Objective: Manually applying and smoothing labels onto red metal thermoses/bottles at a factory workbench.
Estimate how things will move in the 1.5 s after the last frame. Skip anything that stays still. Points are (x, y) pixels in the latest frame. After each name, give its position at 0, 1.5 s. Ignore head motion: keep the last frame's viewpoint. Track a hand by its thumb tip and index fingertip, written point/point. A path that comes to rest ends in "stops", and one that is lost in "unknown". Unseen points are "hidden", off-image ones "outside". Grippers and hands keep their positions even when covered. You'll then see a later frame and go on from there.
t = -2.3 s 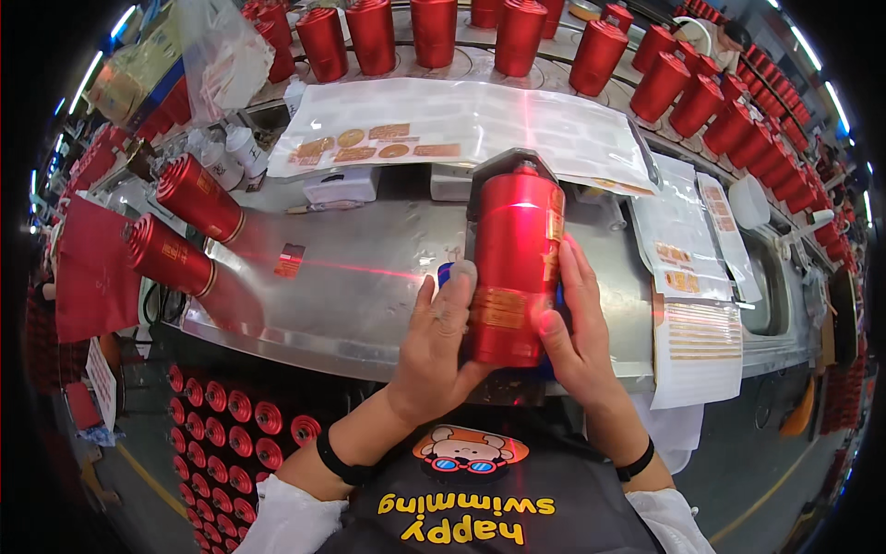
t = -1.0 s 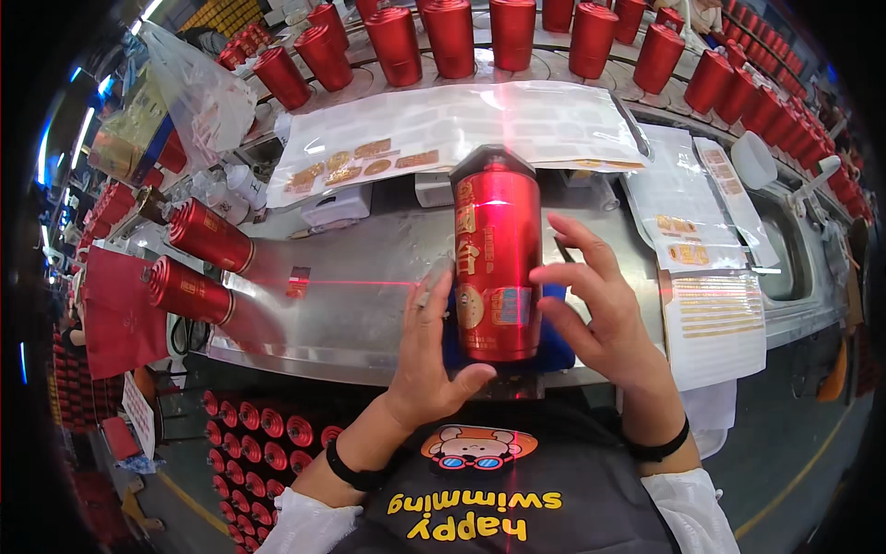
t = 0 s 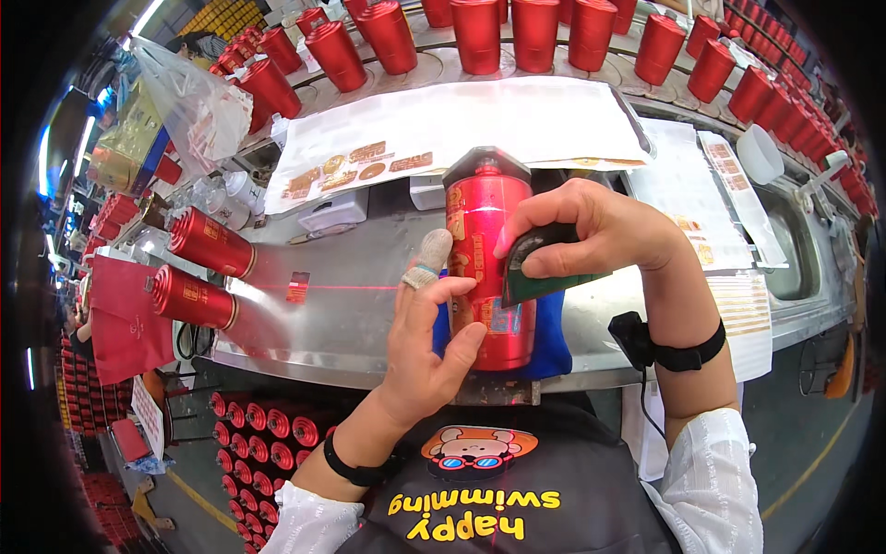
small shiny label film: (505, 317) (527, 316)
left hand: (473, 325)/(460, 279) (484, 328)/(500, 312)
right hand: (530, 273)/(509, 252) (537, 320)/(541, 313)

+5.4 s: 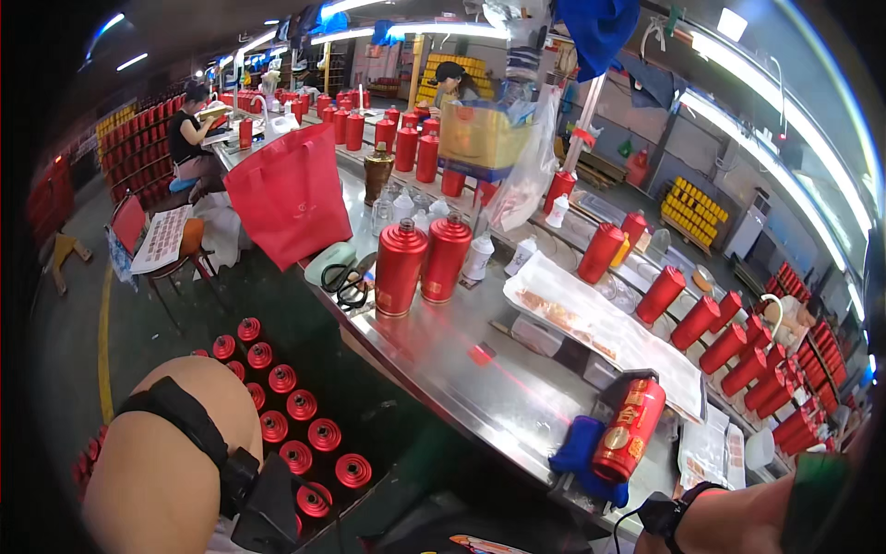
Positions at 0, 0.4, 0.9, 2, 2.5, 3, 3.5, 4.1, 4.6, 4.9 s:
green plastic scraper: hidden hidden (798, 503) hidden hidden hidden hidden (648, 477) (625, 478) (627, 476)
left hand: (145, 503)/(91, 324) (146, 515)/(81, 354) (184, 517)/(122, 384) (597, 483)/(603, 424) (626, 452)/(604, 403) (624, 442)/(604, 400) (622, 437)/(606, 398) (591, 480)/(623, 425) (584, 477)/(606, 426) (587, 475)/(622, 461)

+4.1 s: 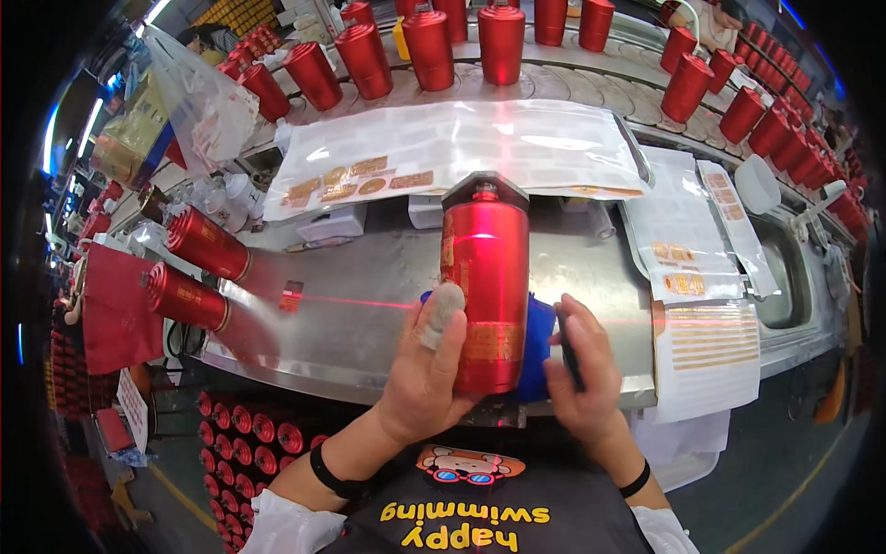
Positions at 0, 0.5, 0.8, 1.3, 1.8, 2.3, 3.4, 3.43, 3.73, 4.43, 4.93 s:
green plastic scraper: (569, 352) (542, 351) (549, 343) (571, 332) (581, 318) (558, 319) (531, 342) (545, 301) (550, 293) (557, 330) (532, 333)
left hand: (488, 379)/(457, 309) (477, 378)/(441, 314) (478, 375)/(506, 347) outside unknown
right hand: (538, 367)/(551, 319) (546, 334)/(547, 316) (551, 325)/(551, 308) (575, 326)/(566, 322) (589, 315)/(582, 320) (547, 327)/(547, 307) (534, 338)/(529, 315) (535, 318)/(535, 290) (543, 299)/(555, 280) (550, 316)/(557, 304) (526, 333)/(527, 313)

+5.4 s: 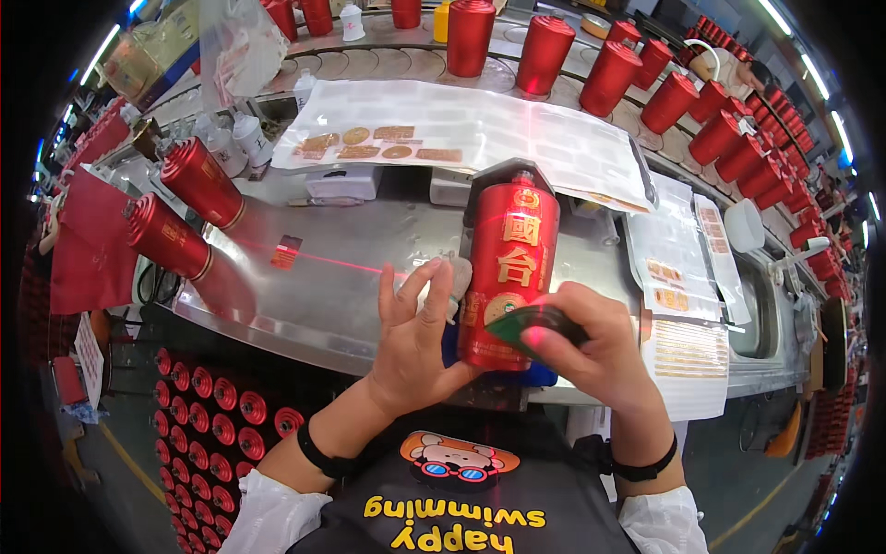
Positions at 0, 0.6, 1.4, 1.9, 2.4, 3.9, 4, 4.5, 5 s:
green plastic scraper: (530, 327) (558, 273) (549, 321) (518, 372) (568, 362) (552, 357) stops
left hand: (485, 359)/(443, 264) (497, 360)/(461, 268) (496, 316)/(466, 249) (490, 360)/(460, 265) (489, 370)/(454, 279) (474, 345)/(454, 292) (476, 345)/(457, 290) (474, 376)/(468, 317) (485, 380)/(505, 308)
right hand: (529, 336)/(535, 313) (555, 274)/(565, 257) (549, 307)/(553, 297) (529, 395)/(530, 375) (547, 376)/(564, 360) (553, 342)/(553, 340) (553, 342)/(552, 341) stops

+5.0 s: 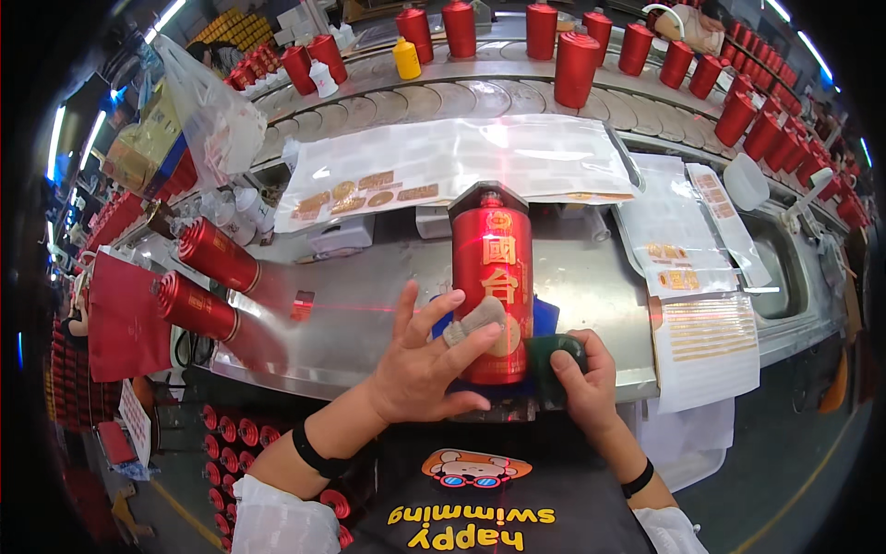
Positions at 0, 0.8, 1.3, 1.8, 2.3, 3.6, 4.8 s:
green plastic scraper: (554, 366) (597, 331) (499, 362) (493, 399) (497, 406) (546, 375) (553, 368)
left hand: (490, 395)/(492, 326) (520, 366)/(528, 322) (479, 376)/(457, 299) (496, 373)/(449, 289) (503, 375)/(454, 289) (495, 383)/(450, 293) (482, 367)/(454, 293)
right hand: (551, 354)/(555, 348) (598, 316)/(603, 306) (520, 374)/(506, 363) (524, 411)/(506, 388) (521, 419)/(499, 400) (549, 378)/(557, 358) (547, 373)/(557, 352)

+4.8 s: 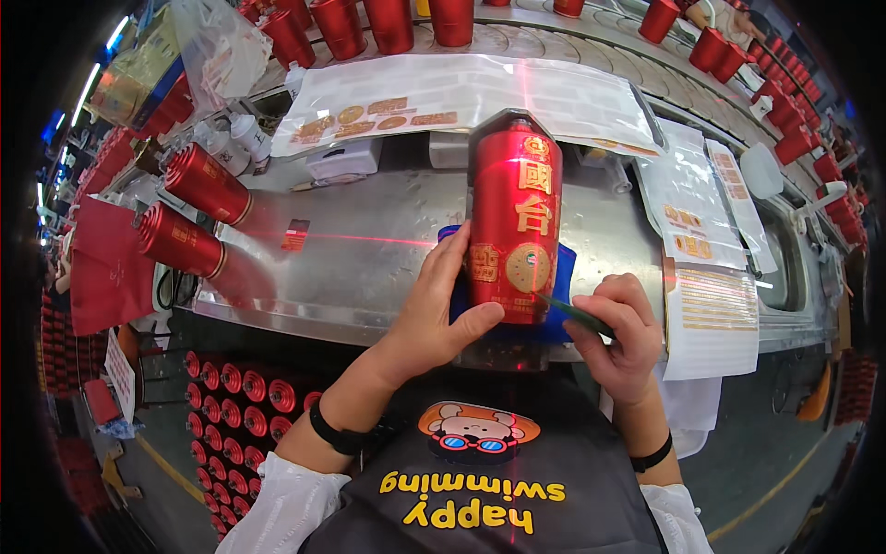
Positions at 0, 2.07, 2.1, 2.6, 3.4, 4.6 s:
red metal bottle with gold labels: (514, 224) (479, 212) (477, 213) (511, 226) stops
thin gold label strip: hidden hidden hidden (602, 343) (527, 318) (530, 313)
left hand: (495, 308)/(467, 227) (451, 307)/(425, 243) (452, 306)/(423, 242) (494, 337)/(471, 257) (498, 317)/(485, 309) (495, 302)/(470, 275)
right hand: (566, 321)/(582, 298) (702, 329)/(708, 317) (702, 327)/(708, 317) (622, 367)/(629, 358) (558, 325)/(566, 324) (565, 318)/(570, 316)

